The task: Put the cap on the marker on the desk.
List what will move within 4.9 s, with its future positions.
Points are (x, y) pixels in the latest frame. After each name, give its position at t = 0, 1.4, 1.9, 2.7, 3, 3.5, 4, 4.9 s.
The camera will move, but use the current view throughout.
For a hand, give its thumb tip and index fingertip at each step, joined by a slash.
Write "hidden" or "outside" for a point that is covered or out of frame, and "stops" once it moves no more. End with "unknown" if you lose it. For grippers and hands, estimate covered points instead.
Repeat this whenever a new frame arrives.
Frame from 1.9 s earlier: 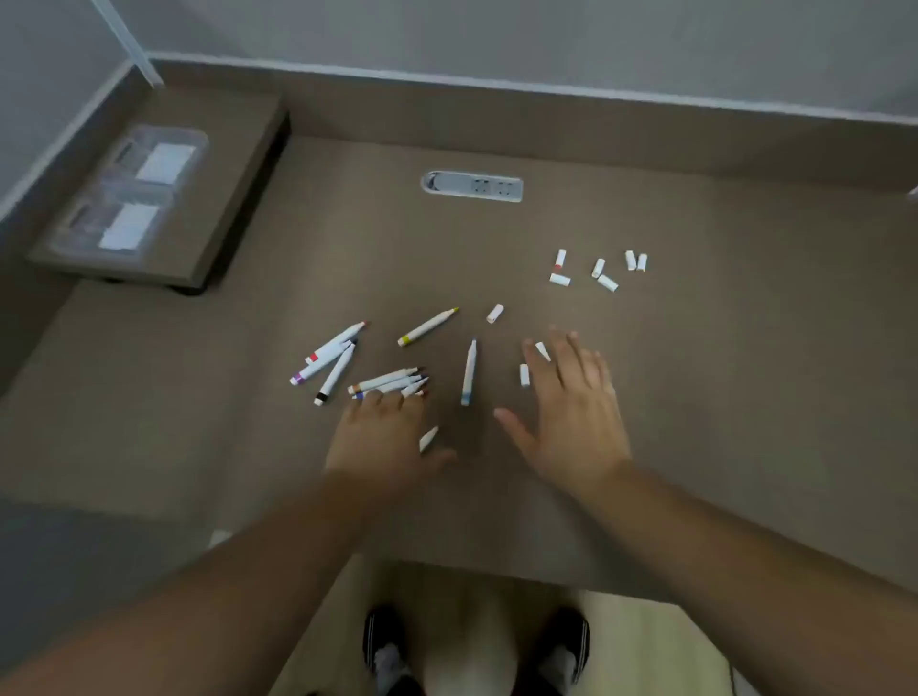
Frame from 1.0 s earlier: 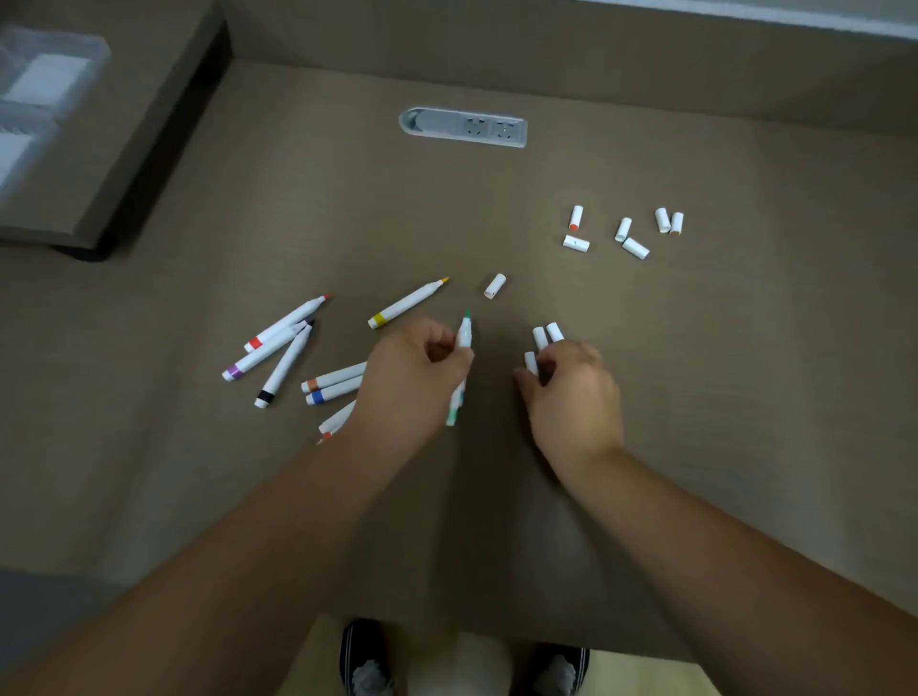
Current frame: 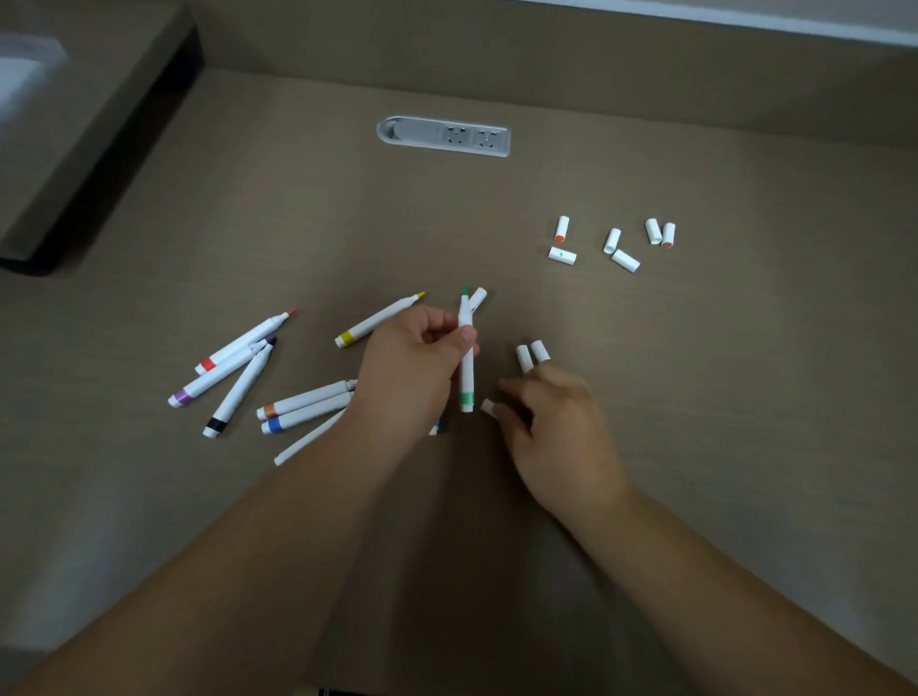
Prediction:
white marker with green band: (466, 353) (470, 346) (474, 336) (441, 325) (419, 319) (417, 308) (449, 293) (530, 260)
white cap with pale end: (525, 357) (509, 386) stops
white cap with light blue end: (541, 350) (541, 350) (529, 343) (511, 349) hidden hidden hidden (511, 353)
white cap with red end: (478, 297) (478, 297) (478, 297) (478, 297) (472, 298) (470, 299) (469, 316) hidden
left hand: (462, 324)/(466, 328) (467, 315)/(470, 314) (472, 307)/(472, 304) (438, 299)/(441, 300) (416, 292)/(419, 291) (411, 279)/(417, 279) (444, 268)/(446, 267) (530, 235)/(529, 236)
right hand: (506, 402)/(502, 396) (525, 367)/(525, 357) (534, 353)/(527, 340) (518, 357)/(495, 340) (475, 294)/(482, 295) (472, 306)/(463, 298) (464, 317)/(462, 306) (575, 261)/(570, 263)

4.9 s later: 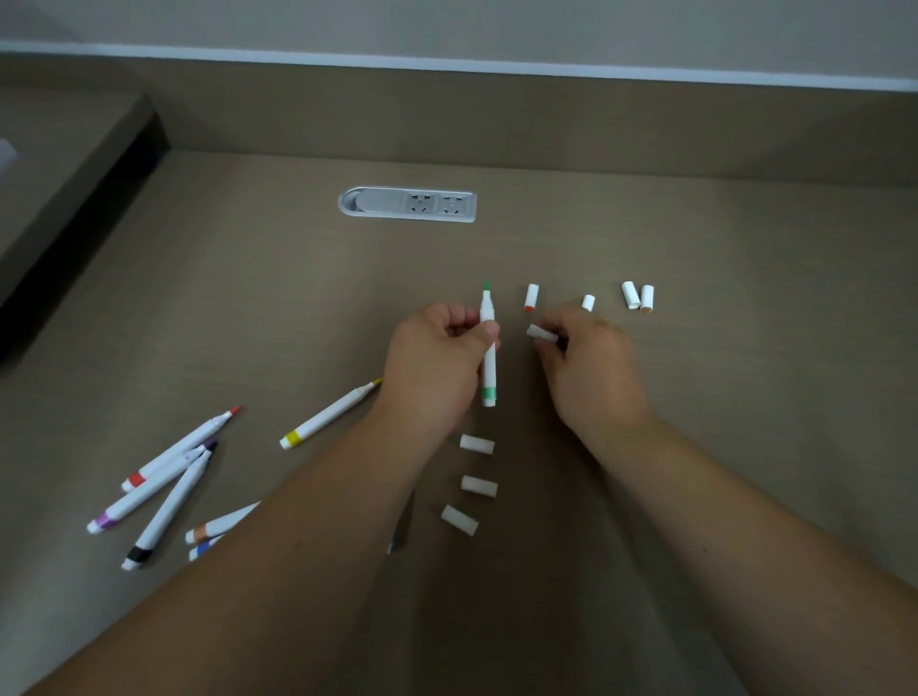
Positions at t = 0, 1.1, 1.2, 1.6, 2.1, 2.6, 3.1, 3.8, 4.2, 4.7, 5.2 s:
white marker with green band: (489, 346) (575, 354) (571, 351) (577, 327) (585, 319) (570, 313) (546, 305) (478, 333) (423, 378) (306, 412) (157, 465)
white cap with black end: (542, 334) (543, 381) stops
white cap with dark blue end: (599, 331) (599, 331) (603, 329) (585, 340) (577, 356) (566, 371) stops
white cap with green end: (588, 303) (588, 303) (588, 303) (588, 303) (588, 303) (589, 302) (571, 324) (536, 308) (500, 288) (444, 326) (365, 351)
left hand: (487, 319)/(487, 318) (523, 313)/(528, 313) (521, 312)/(526, 310) (527, 301)/(532, 299) (531, 295)/(536, 293) (523, 292)/(529, 290) (514, 287)/(521, 288) (482, 316)/(485, 313) (477, 346)/(480, 338) (432, 360)/(438, 355) (357, 384)/(360, 386)
right hand: (544, 336)/(539, 337) (597, 355)/(579, 345) (622, 338)/(615, 346) (597, 350)/(589, 334) (582, 356)/(567, 345) (599, 304)/(604, 299) (572, 336)/(577, 333) (529, 316)/(536, 295) (495, 294)/(505, 270) (443, 325)/(442, 312) (378, 356)/(370, 333)

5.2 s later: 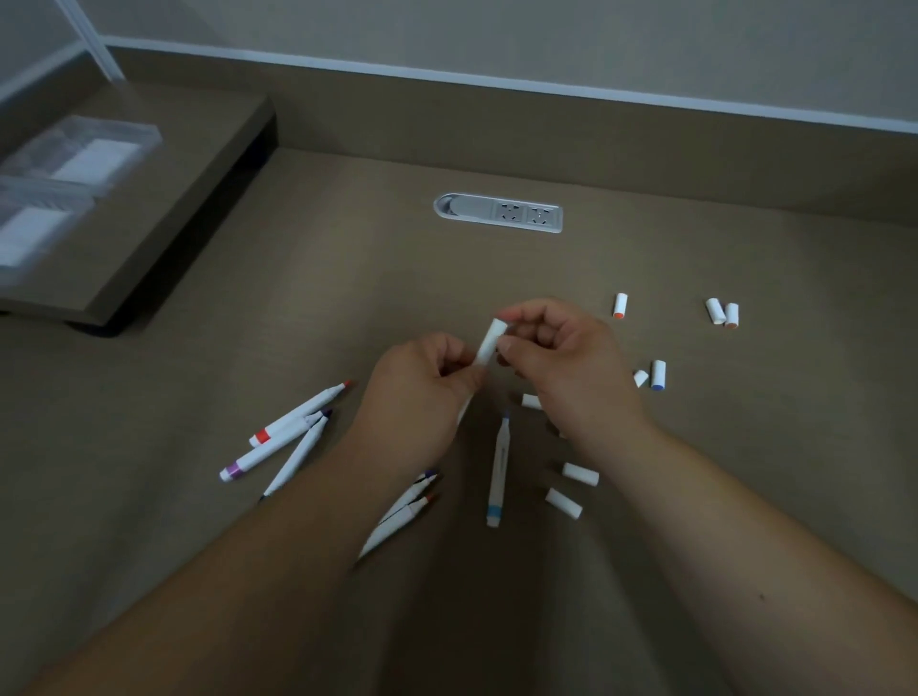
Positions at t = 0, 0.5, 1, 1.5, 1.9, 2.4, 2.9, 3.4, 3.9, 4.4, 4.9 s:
white marker with green band: (476, 376) (430, 355) (409, 370) stops
white marker with yellow band: (431, 397) (431, 397) (459, 389) (520, 357) (527, 368) (534, 376) (535, 379) (532, 382) (537, 384) (535, 385) (551, 382)
white cap with purple end: (564, 502) (564, 502) (564, 502) (564, 502) (564, 502) (564, 502) (564, 502) (564, 502) (564, 502) (555, 499) (582, 459)
white cap with pale end: (581, 474) (581, 474) (581, 474) (581, 474) (581, 474) (581, 474) (581, 474) (572, 471) (571, 436) (570, 451) (569, 464)
white cap with red end: (532, 402) (532, 402) (535, 401) (557, 387) (562, 401) stops
white cap with green end: (493, 334) (448, 346) stops
left hand: (481, 365)/(488, 366) (428, 354)/(416, 358) (464, 376)/(442, 380) (521, 336)/(520, 347) (526, 346)/(528, 360) (536, 353)/(537, 369) (535, 356)/(535, 370) (533, 359)/(533, 374) (539, 359)/(542, 373) (538, 362)/(537, 372) (550, 359)/(552, 370)
right hand: (505, 340)/(501, 318) (549, 350)/(543, 347) (527, 398)/(526, 387) (560, 389)/(558, 385) (557, 395)/(560, 396) (576, 433)/(564, 423) (577, 433)/(563, 419) (576, 472)/(562, 467) (581, 447)/(581, 444) (561, 495)/(564, 481) (582, 470)/(584, 464)

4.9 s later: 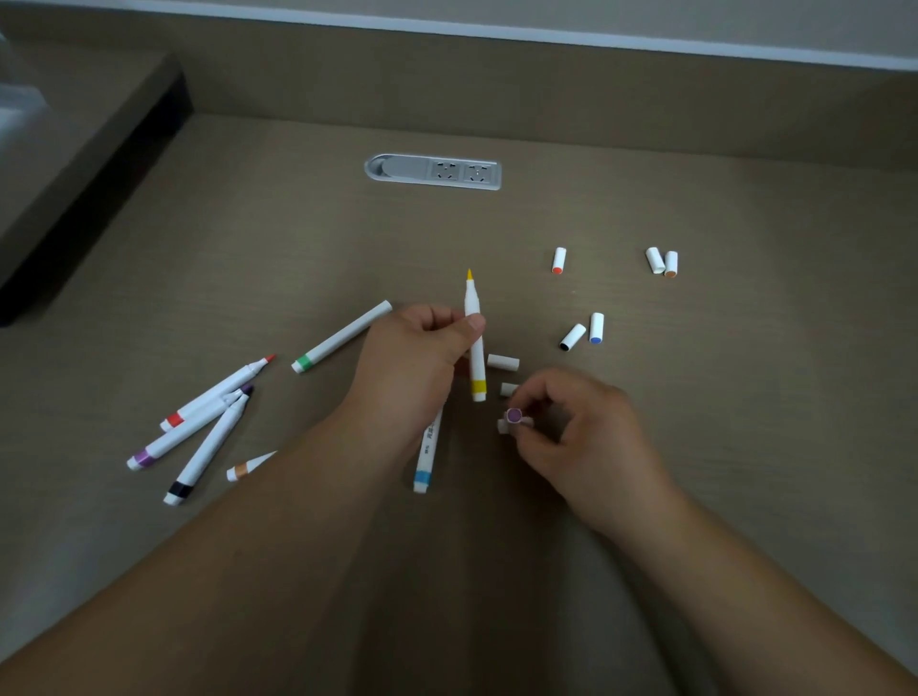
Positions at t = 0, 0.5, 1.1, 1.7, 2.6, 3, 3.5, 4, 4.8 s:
white marker with yellow band: (475, 337) (481, 326) (522, 291) (527, 281) (544, 290) (551, 291) (576, 310) (563, 330) (377, 358)
white cap with purple end: (514, 416) (484, 451) (504, 436) stops
white cap with orange end: (559, 261) (559, 261) (559, 261) (561, 265) (618, 306) stops
white cap with yellow end: (656, 260) (656, 260) (656, 260) (656, 260) (641, 263) (632, 283) (648, 244) (585, 271) (399, 341)
left hand: (475, 315)/(478, 326) (480, 301)/(483, 313) (521, 270)/(523, 282) (527, 260)/(528, 273) (542, 271)/(544, 280) (548, 272)/(549, 283) (579, 294)/(579, 303) (574, 312)/(574, 323) (375, 358)/(357, 359)
right hand: (514, 427)/(513, 420) (483, 460)/(476, 448) (611, 328)/(607, 323) (576, 266)/(546, 257) (638, 260)/(644, 264) (632, 298)/(630, 287) (640, 256)/(652, 226) (582, 279)/(586, 255) (478, 312)/(470, 283)

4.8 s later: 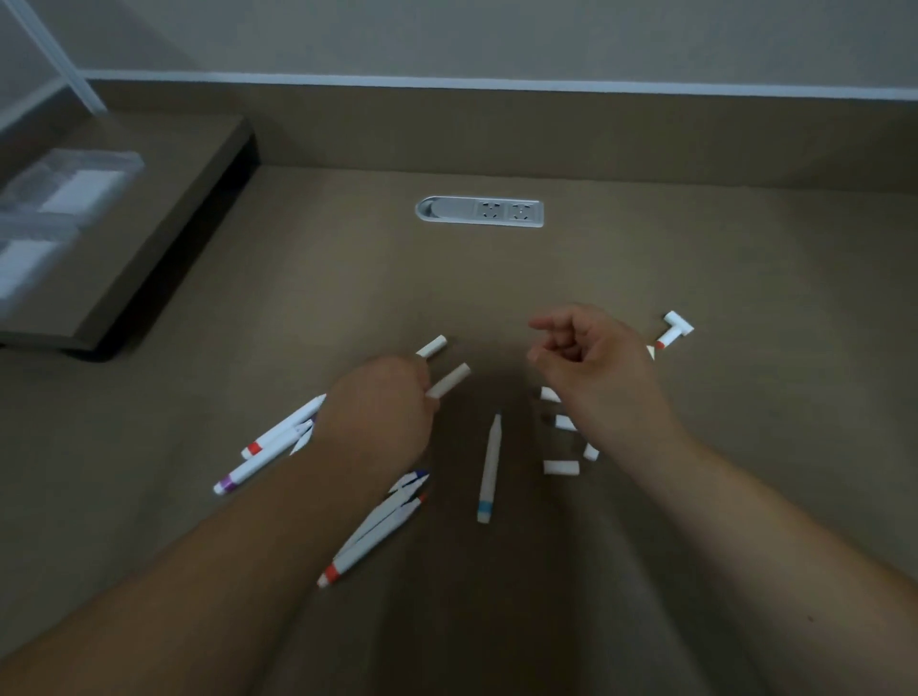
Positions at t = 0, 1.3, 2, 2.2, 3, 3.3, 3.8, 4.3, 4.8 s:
white marker with yellow band: (436, 390) (405, 411) stops
white marker with light blue band: (491, 468) (537, 374) (535, 380) (531, 383) (521, 389) (516, 391) (516, 393) (510, 394) (506, 391)
white cap with pale end: (591, 452) (591, 452) (615, 441) (612, 442) (604, 440) (606, 441) (612, 442) stops
left hand: (433, 390)/(416, 391) (532, 359)/(543, 373) (532, 364)/(540, 372) (528, 367)/(536, 373) (519, 374)/(527, 380) (518, 377)/(524, 383) (518, 379)/(522, 380) (511, 378)/(519, 385) (510, 374)/(516, 379)
right hand: (535, 348)/(529, 322) (636, 406)/(621, 397) (609, 446)/(609, 434) (611, 444)/(614, 434) (610, 448)/(596, 433) (560, 484)/(554, 478) (565, 458)/(566, 453) (576, 447)/(566, 430) (563, 420)/(562, 414)

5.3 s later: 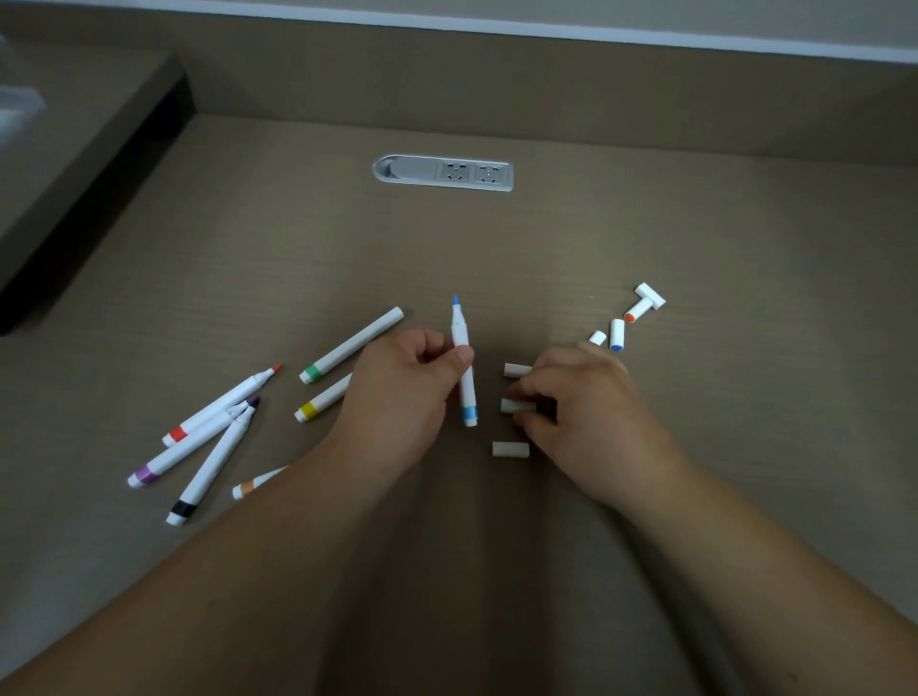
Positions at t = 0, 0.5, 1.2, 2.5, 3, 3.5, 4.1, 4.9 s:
white marker with light blue band: (463, 362) (497, 392) (512, 396) (371, 378) stops
white marker with brown band: (260, 482) (260, 482) (260, 482) (260, 482) (248, 521) (381, 448) (493, 411) (441, 393)
white cap with light blue end: (516, 406) (551, 296) (542, 329) (404, 353) (404, 353) (404, 353) hidden hidden
white cap with red end: (516, 370) (516, 370) (516, 370) (516, 370) (516, 370) (516, 370) (516, 370) (501, 383)
left hand: (465, 344)/(472, 349) (506, 379)/(505, 382) (521, 389)/(521, 397) (320, 397)/(326, 398) (306, 469)/(302, 464) (408, 401)/(401, 403) (478, 379)/(482, 372) (446, 367)/(452, 359)
right hand: (521, 417)/(520, 409) (549, 302)/(551, 273) (545, 329)/(538, 303) (510, 390)/(501, 383) (503, 383)/(486, 384) (514, 460)/(506, 436) (525, 443)/(524, 448) (505, 389)/(493, 386)

